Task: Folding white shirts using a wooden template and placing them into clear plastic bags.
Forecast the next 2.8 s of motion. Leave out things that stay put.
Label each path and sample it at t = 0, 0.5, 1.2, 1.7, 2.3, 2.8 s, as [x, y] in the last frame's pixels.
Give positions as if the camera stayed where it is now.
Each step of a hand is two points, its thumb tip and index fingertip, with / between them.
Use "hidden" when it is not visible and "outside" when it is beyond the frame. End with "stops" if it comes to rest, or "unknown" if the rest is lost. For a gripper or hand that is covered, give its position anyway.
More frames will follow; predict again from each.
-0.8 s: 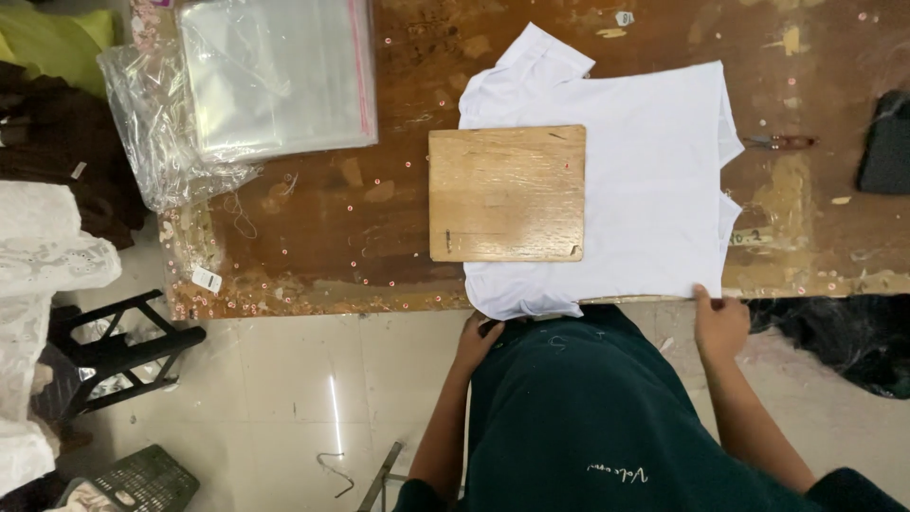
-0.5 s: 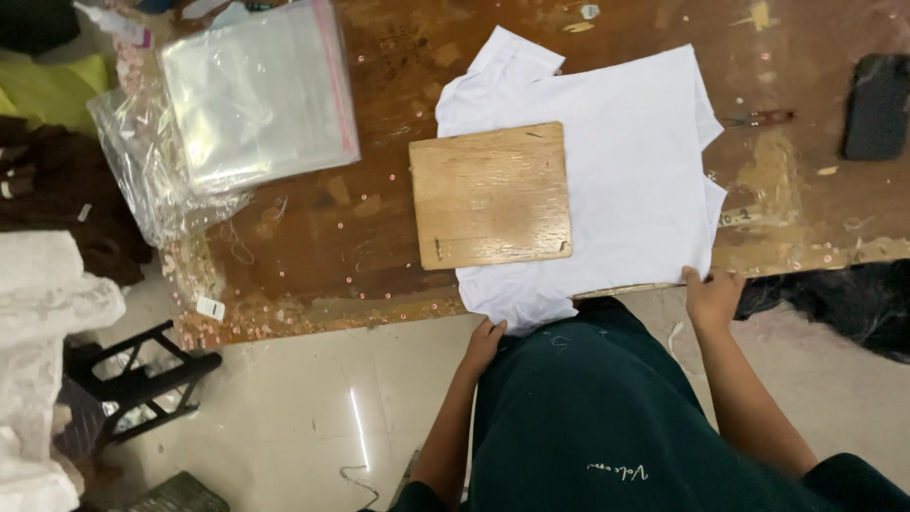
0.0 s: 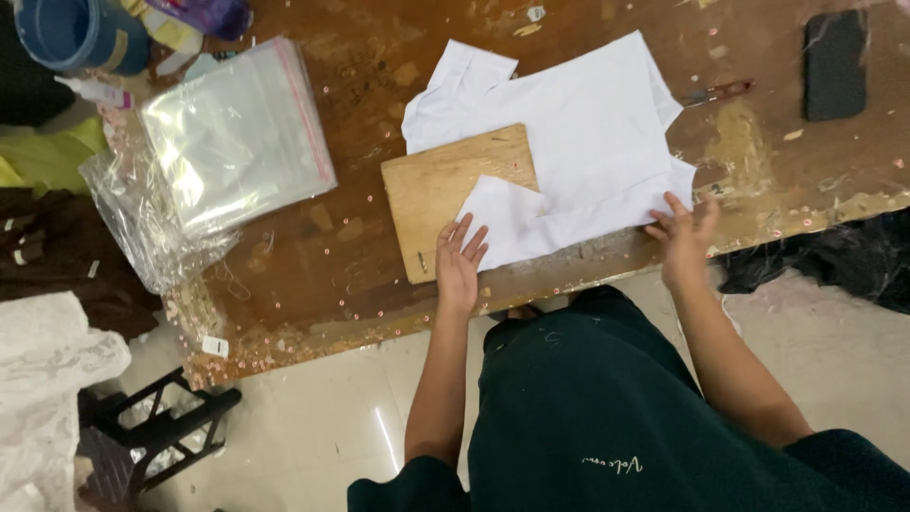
white short-sleeved shirt: [555, 159] [562, 157] [547, 142] [542, 143] [548, 179] [546, 188]
left hand: [454, 237]/[459, 228] [509, 265]/[514, 245] [443, 128]/[432, 110] [440, 71]/[428, 65] [458, 212]/[464, 204] [508, 244]/[496, 214]
right hand: [673, 205]/[701, 194] [628, 240]/[632, 217] [598, 82]/[600, 68] [589, 60]/[593, 53] [629, 138]/[631, 121] [516, 226]/[512, 193]

